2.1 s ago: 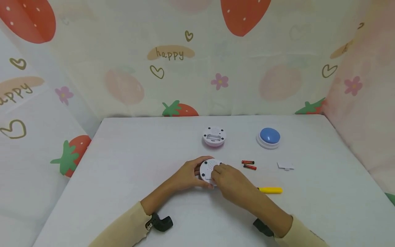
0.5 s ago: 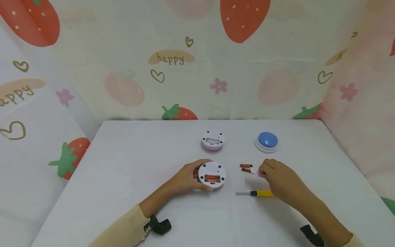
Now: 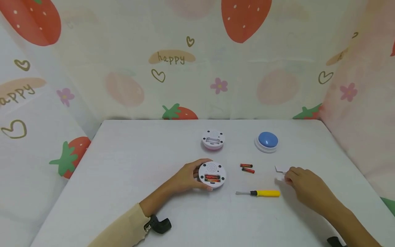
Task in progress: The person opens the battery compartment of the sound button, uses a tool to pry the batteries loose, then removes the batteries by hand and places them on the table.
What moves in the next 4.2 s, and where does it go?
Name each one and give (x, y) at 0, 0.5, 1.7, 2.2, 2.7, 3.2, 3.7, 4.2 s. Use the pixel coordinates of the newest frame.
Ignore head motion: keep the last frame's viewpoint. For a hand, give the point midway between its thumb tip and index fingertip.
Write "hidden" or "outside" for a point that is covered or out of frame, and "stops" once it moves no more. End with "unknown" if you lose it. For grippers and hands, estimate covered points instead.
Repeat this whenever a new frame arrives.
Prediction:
yellow-handled screwdriver: (259, 193) (259, 193) (259, 194) (246, 173) (236, 163) (238, 162) (234, 167) (235, 166)
right hand: (278, 178) (281, 178) (255, 191) (242, 172) (232, 162) (231, 162) (228, 167) (229, 165)

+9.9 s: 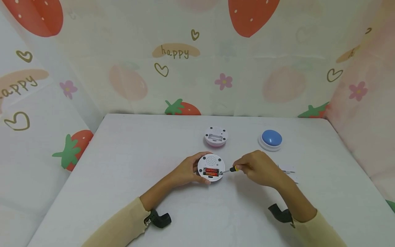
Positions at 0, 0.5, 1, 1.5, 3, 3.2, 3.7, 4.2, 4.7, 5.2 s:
yellow-handled screwdriver: (236, 168) (237, 169) (241, 166) (244, 167) (236, 204) stops
right hand: (232, 165) (231, 164) (235, 162) (238, 164) (232, 201) (232, 201) (231, 199) (223, 171) (215, 169) (214, 168)

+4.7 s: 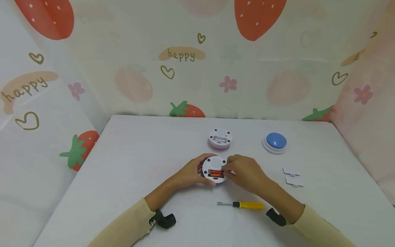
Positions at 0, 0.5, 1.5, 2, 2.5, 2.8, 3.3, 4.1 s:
red and black battery: (217, 172) (217, 171) (236, 167) (250, 171) (255, 173) (254, 173) (254, 174) hidden
right hand: (220, 170) (218, 170) (235, 168) (250, 171) (254, 172) (253, 173) (254, 174) (236, 170)

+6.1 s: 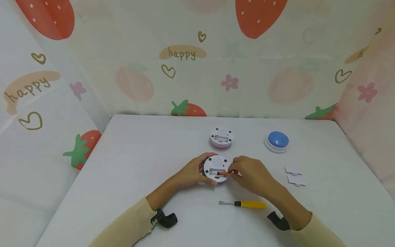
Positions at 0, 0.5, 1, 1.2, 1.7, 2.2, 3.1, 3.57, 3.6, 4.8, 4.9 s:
white round sound button: (217, 169) (218, 169) (218, 169) (217, 169) (217, 169) (217, 168) (217, 169) (217, 169) (217, 169) (192, 132) (192, 132)
red and black battery: (225, 174) (239, 172) (252, 174) (255, 175) (257, 178) (257, 178) hidden hidden hidden hidden hidden
right hand: (225, 172) (238, 172) (251, 174) (254, 175) (256, 177) (255, 178) (234, 171) (227, 171) (226, 170) (199, 137) (197, 136)

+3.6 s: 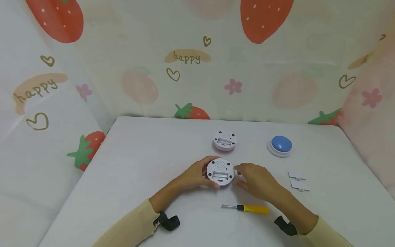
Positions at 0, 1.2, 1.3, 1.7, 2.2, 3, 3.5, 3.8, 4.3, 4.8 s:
white round sound button: (220, 172) (195, 135) (195, 134) (193, 137) stops
left hand: (216, 168) (194, 134) (193, 133) (191, 136) (189, 132) (241, 119) (263, 136) (268, 143) (267, 146) (263, 143)
right hand: (230, 174) (202, 140) (201, 139) (198, 142) (202, 141) (261, 131) (276, 139) (275, 141) (274, 142) (271, 138)

